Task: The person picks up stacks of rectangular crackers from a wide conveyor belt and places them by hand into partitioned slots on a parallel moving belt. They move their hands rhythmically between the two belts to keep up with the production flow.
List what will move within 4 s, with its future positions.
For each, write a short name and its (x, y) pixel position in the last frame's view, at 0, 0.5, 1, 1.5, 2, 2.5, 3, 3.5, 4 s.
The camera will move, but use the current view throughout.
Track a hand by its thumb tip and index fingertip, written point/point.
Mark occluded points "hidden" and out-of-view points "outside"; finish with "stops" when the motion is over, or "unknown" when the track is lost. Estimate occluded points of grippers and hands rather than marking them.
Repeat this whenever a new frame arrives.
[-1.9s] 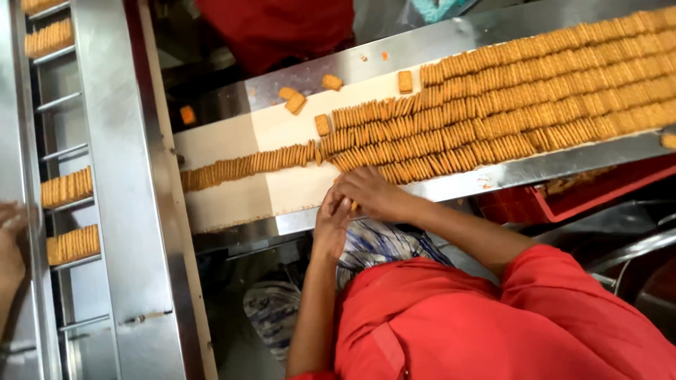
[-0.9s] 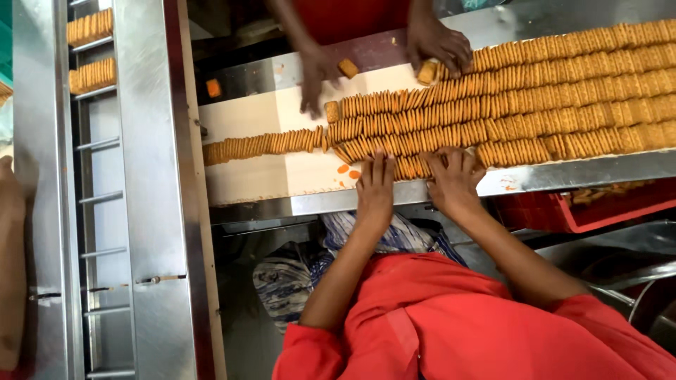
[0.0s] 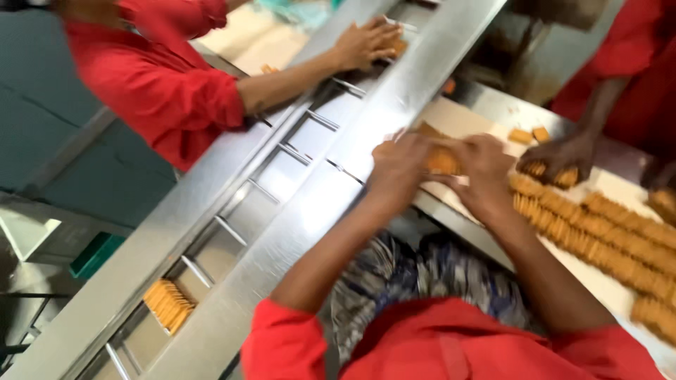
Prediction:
stack of rectangular crackers: (393, 154) (297, 155) (308, 140) stops
stack of rectangular crackers: (444, 159) (315, 116) (334, 105) stops
stack of rectangular crackers: (539, 216) (539, 216) (539, 216) (510, 222) (482, 215) (378, 178) (239, 221) (242, 222) (284, 201)
stack of rectangular crackers: (581, 244) (581, 244) (581, 244) (565, 249) (534, 232) (476, 187) (279, 176) stops
left hand: (437, 172)/(428, 147) (284, 159)/(289, 130) (453, 208)/(477, 192) (512, 240)/(521, 212) (506, 240)/(510, 212) (396, 204)/(393, 168) (269, 228)/(273, 207) (253, 203)/(252, 190) (386, 241)/(390, 225)
right hand: (434, 181)/(442, 144) (314, 105)/(313, 96) (482, 244)/(490, 215) (555, 257)/(561, 227) (510, 239)/(526, 211) (460, 210)/(464, 174) (289, 155)/(278, 147) (288, 181)/(284, 161) (460, 208)/(453, 196)

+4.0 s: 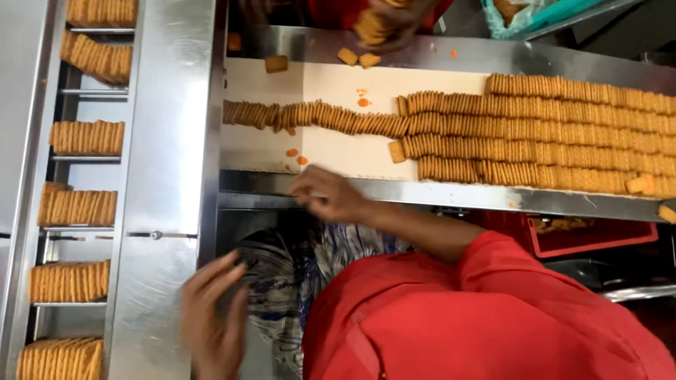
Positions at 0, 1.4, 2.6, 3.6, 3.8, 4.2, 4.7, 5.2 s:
stack of rectangular crackers: (444, 169) (444, 169) (444, 169) (444, 169) (444, 169) (444, 169) (405, 164) (401, 185)
stack of rectangular crackers: (496, 173) (496, 173) (496, 173) (496, 173) (496, 173) (496, 173) (461, 165) (456, 184)
single rectangular cracker: (397, 151) (401, 163) (345, 155) (323, 153) (327, 155) (336, 161) hidden hidden
left hand: (244, 292)/(237, 275) (399, 178)/(392, 154) (332, 176)/(327, 151) (323, 158)/(316, 157) (327, 160)/(321, 159) (334, 166)/(333, 149) (373, 183)/(376, 155) (369, 193)/(379, 166)
right hand: (305, 196)/(291, 191) (438, 195)/(430, 178) (369, 159)/(365, 151) (346, 175)/(338, 162) (341, 168)/(339, 165) (392, 161)/(383, 153) (439, 184)/(440, 159) (455, 203)/(437, 172)

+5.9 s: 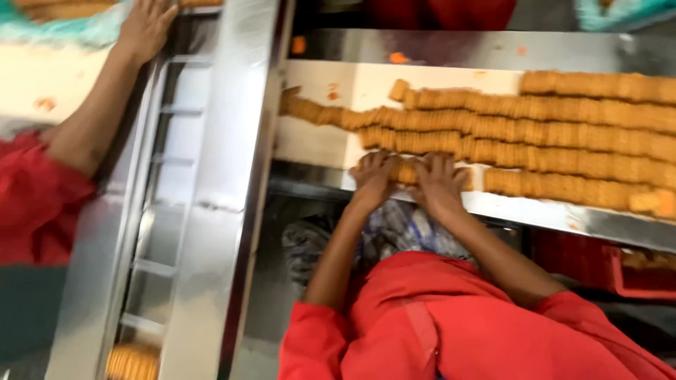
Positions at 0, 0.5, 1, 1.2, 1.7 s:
stack of rectangular crackers: (387, 169) (137, 142) (163, 102) (151, 70) hidden
stack of rectangular crackers: (435, 174) (151, 116) (116, 43) (116, 43) hidden
stack of rectangular crackers: (382, 138) (382, 138) (382, 138) (382, 138) (349, 139)
stack of rectangular crackers: (433, 142) (433, 142) (433, 142) (433, 142) (395, 136)
left hand: (403, 186)/(398, 155) (163, 157)/(133, 128) (197, 134)/(182, 106) (324, 151)/(331, 121) (364, 152)/(358, 125)
right hand: (409, 194)/(413, 160) (192, 130)/(167, 99) (275, 192)/(258, 162) (366, 178)/(373, 138) (367, 156)/(375, 122)

